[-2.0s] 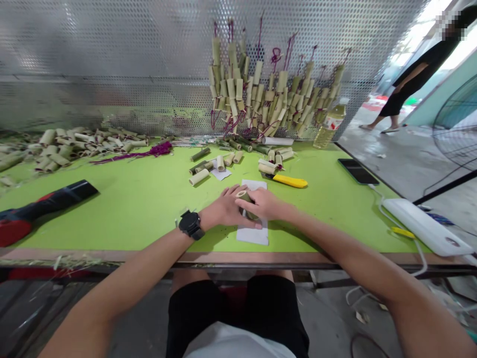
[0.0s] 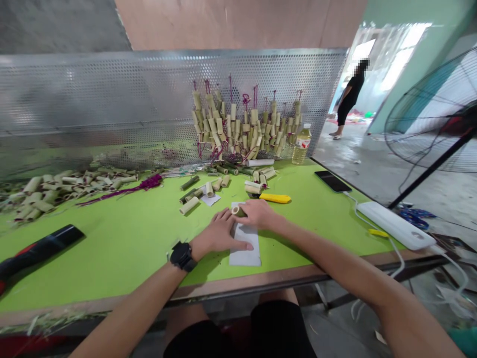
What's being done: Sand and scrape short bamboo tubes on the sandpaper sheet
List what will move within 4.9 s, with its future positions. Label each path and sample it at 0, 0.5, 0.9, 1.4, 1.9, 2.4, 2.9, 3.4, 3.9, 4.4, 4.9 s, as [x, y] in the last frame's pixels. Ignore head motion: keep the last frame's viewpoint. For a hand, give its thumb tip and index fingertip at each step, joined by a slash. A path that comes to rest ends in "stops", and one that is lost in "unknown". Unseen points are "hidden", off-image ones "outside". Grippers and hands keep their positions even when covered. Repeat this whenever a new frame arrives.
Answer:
short green bamboo tube: [239, 212] [243, 209] [250, 212] [245, 206] [244, 214] [247, 215] [246, 220] [251, 214] stops
white sandpaper sheet: [244, 236] [245, 234] [245, 233] [243, 232] [243, 232] [245, 231] [244, 231] [245, 230] [243, 230] [237, 224] [237, 226]
left hand: [253, 249]/[244, 211] [255, 248]/[242, 210] [254, 248]/[240, 208] [253, 247]/[241, 211] [252, 243]/[237, 208] [254, 240]/[237, 208] [253, 241]/[238, 209] [253, 241]/[238, 208] [252, 240]/[235, 207] [246, 234]/[230, 205] [246, 236]/[235, 209]
right hand: [230, 218]/[242, 219] [235, 210]/[249, 215] [244, 210]/[257, 212] [249, 210]/[248, 205] [239, 208]/[246, 216] [240, 204]/[249, 211] [239, 208]/[249, 216] [244, 204]/[254, 213] stops

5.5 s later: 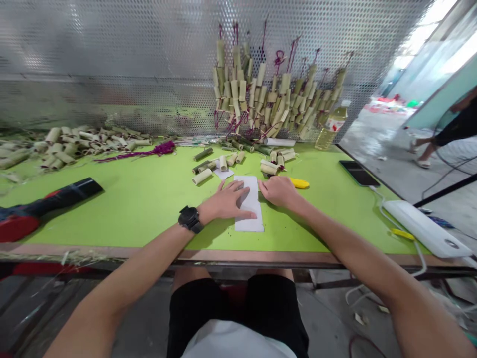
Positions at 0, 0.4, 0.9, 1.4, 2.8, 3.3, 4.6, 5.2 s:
short green bamboo tube: [265, 196] [264, 195] [267, 196] [267, 197] [264, 193] [274, 182] [263, 188] [261, 189]
left hand: [257, 215]/[249, 188] [257, 216]/[251, 190] [265, 210]/[258, 186] [257, 196]/[255, 192] [252, 191]/[250, 196] [244, 179]/[239, 186] [260, 201]/[257, 202] [260, 217]/[251, 191]
right hand: [257, 183]/[267, 194] [257, 181]/[266, 194] [253, 172]/[264, 195] [252, 174]/[261, 198] [255, 168]/[261, 194] [271, 156]/[266, 179] [262, 164]/[258, 188] [246, 180]/[261, 189]

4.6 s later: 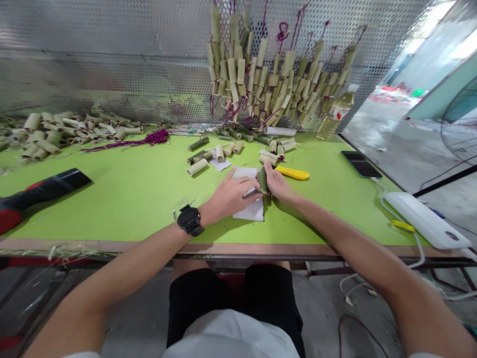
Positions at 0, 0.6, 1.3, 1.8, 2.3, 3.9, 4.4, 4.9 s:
short green bamboo tube: [262, 180] [260, 181] [253, 185] [253, 185] [252, 182] [256, 188] stops
left hand: [259, 194]/[256, 194] [259, 210]/[249, 183] [259, 211]/[254, 181] [261, 213]/[253, 182] [262, 213]/[254, 184] [262, 215]/[255, 181] stops
right hand: [261, 154]/[257, 180] [244, 171]/[260, 181] [244, 185]/[258, 190] [244, 186]/[261, 191] [238, 182]/[257, 188] [246, 188]/[259, 193] [244, 188]/[257, 193] [243, 188]/[252, 193]

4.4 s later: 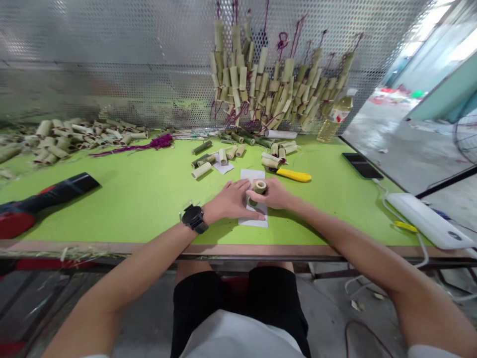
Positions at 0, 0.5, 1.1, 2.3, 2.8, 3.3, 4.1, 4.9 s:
short green bamboo tube: [259, 190] [257, 189] [263, 179] [265, 181] [265, 188] [266, 190] [262, 188] [263, 196]
left hand: [265, 217]/[258, 183] [266, 217]/[260, 185] [266, 218]/[257, 184] [264, 213]/[253, 193] stops
right hand: [248, 190]/[260, 195] [246, 190]/[255, 194] [251, 182]/[262, 188] [249, 174]/[270, 184] [258, 171]/[273, 183] [260, 170]/[266, 179] [257, 171]/[264, 182] [257, 182]/[264, 189]

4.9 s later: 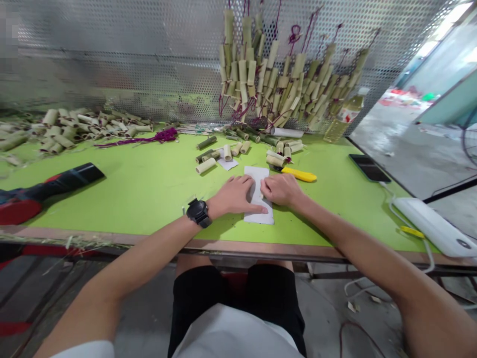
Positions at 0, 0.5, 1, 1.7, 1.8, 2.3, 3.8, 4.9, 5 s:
right hand: [260, 180]/[267, 187] [260, 179]/[268, 187] [264, 173]/[270, 183] [261, 176]/[267, 185] [262, 174]/[267, 183] [265, 171]/[270, 181] [264, 173]/[267, 185] [263, 174]/[267, 186] [260, 177]/[265, 189]

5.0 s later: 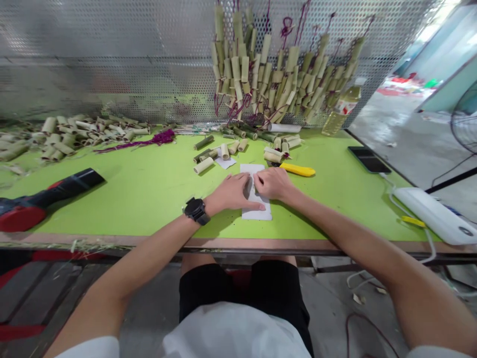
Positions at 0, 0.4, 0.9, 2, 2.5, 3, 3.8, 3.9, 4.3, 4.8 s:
short green bamboo tube: [259, 191] [262, 191] [269, 184] [266, 187] [272, 185] [275, 185] [267, 185] [269, 192] [267, 188] [267, 184]
right hand: [259, 174]/[264, 186] [260, 174]/[266, 185] [262, 169]/[269, 183] [261, 169]/[268, 184] [260, 160]/[268, 182] [263, 157]/[270, 186] [262, 169]/[268, 179] stops

